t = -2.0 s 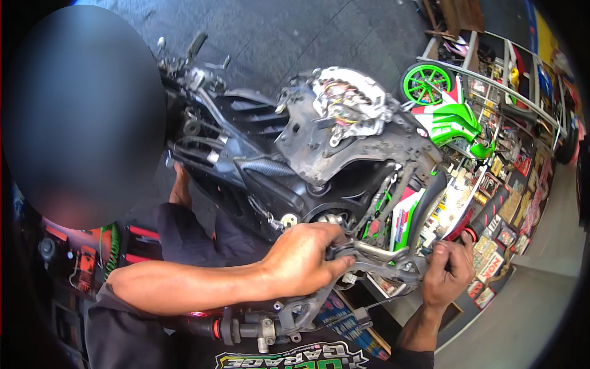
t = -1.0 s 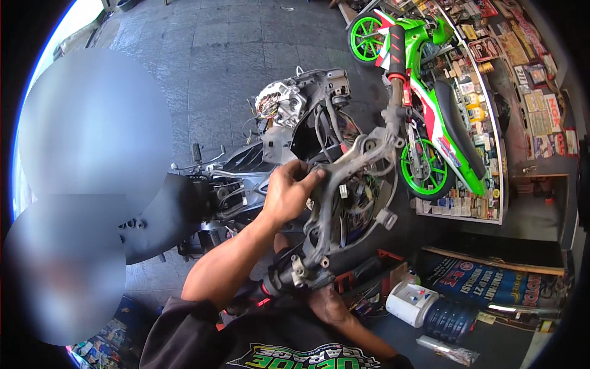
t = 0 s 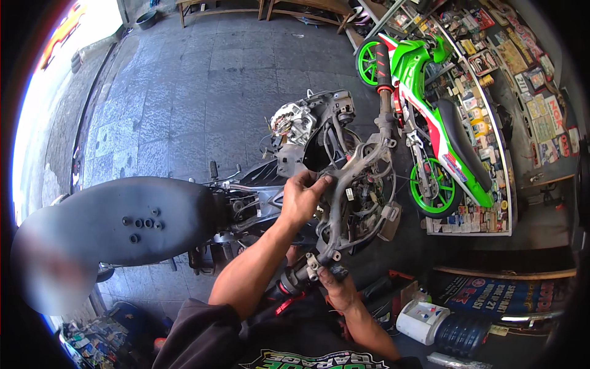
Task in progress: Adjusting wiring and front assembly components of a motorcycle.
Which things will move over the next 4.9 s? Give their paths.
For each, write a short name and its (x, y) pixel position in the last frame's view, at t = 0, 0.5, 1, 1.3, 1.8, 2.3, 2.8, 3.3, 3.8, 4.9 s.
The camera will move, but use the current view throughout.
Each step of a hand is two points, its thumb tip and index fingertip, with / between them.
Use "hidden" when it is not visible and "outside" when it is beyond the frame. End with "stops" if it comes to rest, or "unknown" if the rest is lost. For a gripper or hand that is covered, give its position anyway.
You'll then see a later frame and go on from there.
grey handlebar with black and red grips: (338, 184) (346, 181) (351, 179) (350, 177) (353, 177) (348, 177) (333, 184) stops
black rubber bushing: (148, 223) (148, 223) (148, 223) (148, 223) (148, 223) (148, 223) (148, 228) (164, 244) (167, 228) (260, 255)
metal bolt with wide washer: (159, 225) (159, 225) (159, 225) (159, 225) (159, 225) (159, 225) (159, 225) (159, 225) (161, 225) (262, 255)
left hand: (328, 178)/(324, 185) (334, 178)/(329, 187) (338, 178)/(331, 186) (336, 179)/(330, 183) (341, 178)/(337, 182) (160, 238)/(157, 236) (158, 228)/(154, 223) (163, 241)/(167, 235) (164, 223)/(169, 222) (262, 254)/(271, 247)
right hand: (318, 270)/(315, 257) (341, 269)/(333, 265) (369, 264)/(367, 249) (348, 211)/(358, 206) (345, 199)/(347, 184) (346, 197)/(347, 184) (312, 195)/(312, 175) (173, 213)/(168, 205) (166, 222)/(164, 216) (273, 261)/(272, 247)

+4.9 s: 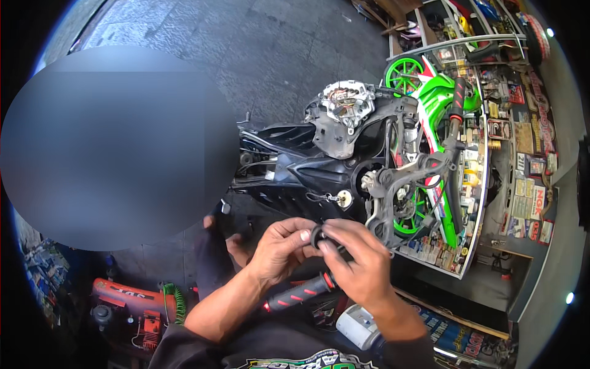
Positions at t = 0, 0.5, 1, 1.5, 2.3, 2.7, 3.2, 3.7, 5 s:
grey handlebar with black and red grips: (395, 185) (398, 196) (411, 204) (415, 209) (406, 202) (411, 207) stops
black rubber bushing: (317, 236) (363, 241) (376, 242) (377, 245) (378, 241) (377, 236) (378, 243) (376, 240) (376, 234)
metal bolt with wide washer: (322, 237) (362, 243) (378, 250) (379, 256) (379, 251) (379, 247) (379, 253) (377, 251) (377, 243)
left hand: (306, 233)/(316, 226) (361, 238)/(366, 240) (369, 239)/(375, 240) (373, 238)/(376, 244) (370, 241)/(378, 238) (372, 236)/(379, 232) (371, 239)/(373, 243) (367, 239)/(376, 238) (373, 235)/(376, 222)
right hand: (329, 246)/(335, 231) (396, 242)/(405, 237) (401, 254)/(421, 252) (405, 260)/(422, 264) (393, 252)/(408, 255) (396, 258)/(414, 262) stops

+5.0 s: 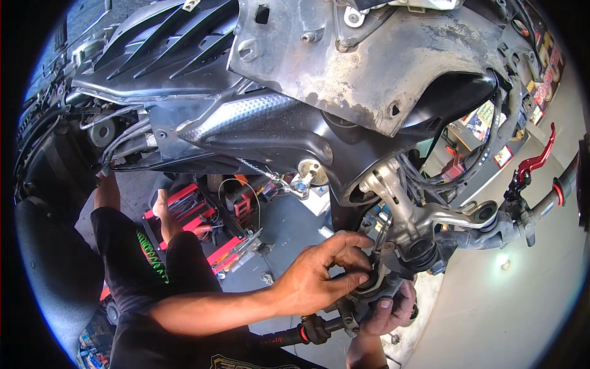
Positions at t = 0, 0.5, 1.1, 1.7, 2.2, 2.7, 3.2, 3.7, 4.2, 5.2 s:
grey handlebar with black and red grips: (431, 258) (432, 257) (431, 257) (423, 252) (418, 249) (422, 251) (426, 251) stops
left hand: (362, 281)/(369, 245) (360, 280)/(368, 267) (354, 279)/(359, 269) (355, 278)/(353, 267) (357, 277)/(361, 268) (357, 281)/(365, 264) (348, 283)/(369, 268) (358, 282)/(371, 269) (357, 279)/(370, 269) (359, 274)/(361, 268)

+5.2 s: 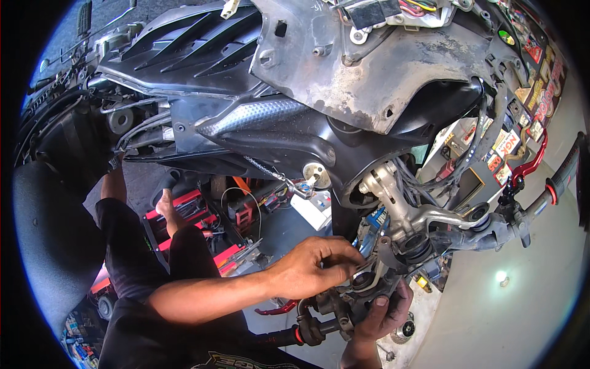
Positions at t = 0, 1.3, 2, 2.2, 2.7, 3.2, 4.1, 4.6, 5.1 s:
grey handlebar with black and red grips: (426, 254) (417, 244) (417, 229) (422, 281) (422, 281) (422, 281) (422, 281) (416, 220) (418, 234)
metal bolt with wide washer: hidden (41, 249) (46, 236) (47, 234) (252, 325) (113, 306) (91, 300) (344, 195) (392, 206)
black rubber bushing: hidden hidden hidden hidden hidden hidden hidden (232, 349) (399, 222)
left hand: (357, 275)/(359, 269) (373, 267)/(370, 257) unknown
right hand: (383, 298)/(392, 275) (393, 277)/(404, 256) (388, 268)/(403, 252) (382, 318)/(397, 303) outside outside unknown

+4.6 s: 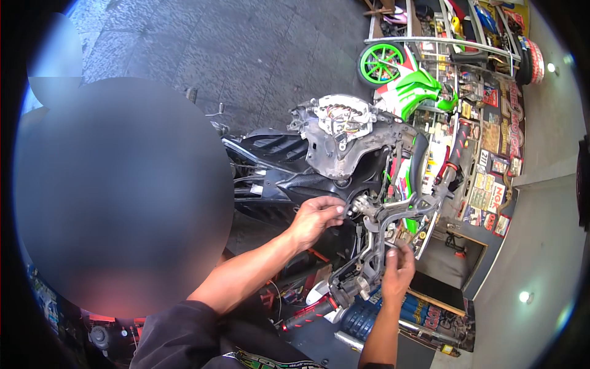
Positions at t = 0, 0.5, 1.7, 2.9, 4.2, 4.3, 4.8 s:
metal bolt with wide washer: (345, 212) (372, 220) hidden (381, 230) (381, 230) (380, 229) (379, 225)
black rubber bushing: (305, 229) (371, 213) hidden (377, 212) (376, 211) (375, 210) (374, 206)
left hand: (342, 208)/(344, 204) (371, 213)/(373, 215) (378, 227)/(381, 221) (376, 223)/(381, 222) (375, 225)/(379, 220) (375, 223)/(379, 219) (377, 222)/(374, 203)
right hand: (390, 252)/(399, 243) (377, 257)/(392, 246) (402, 224)/(410, 228) (397, 221)/(407, 225) stops

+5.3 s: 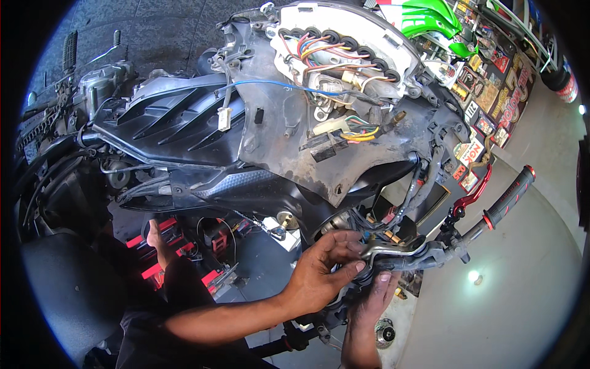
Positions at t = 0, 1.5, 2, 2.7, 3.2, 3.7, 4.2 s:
left hand: (359, 267)/(356, 233) (349, 263)/(353, 256) (353, 264)/(357, 252) (349, 260)/(350, 255) (351, 272)/(361, 252) (350, 277)/(363, 259) (357, 270)/(354, 259)

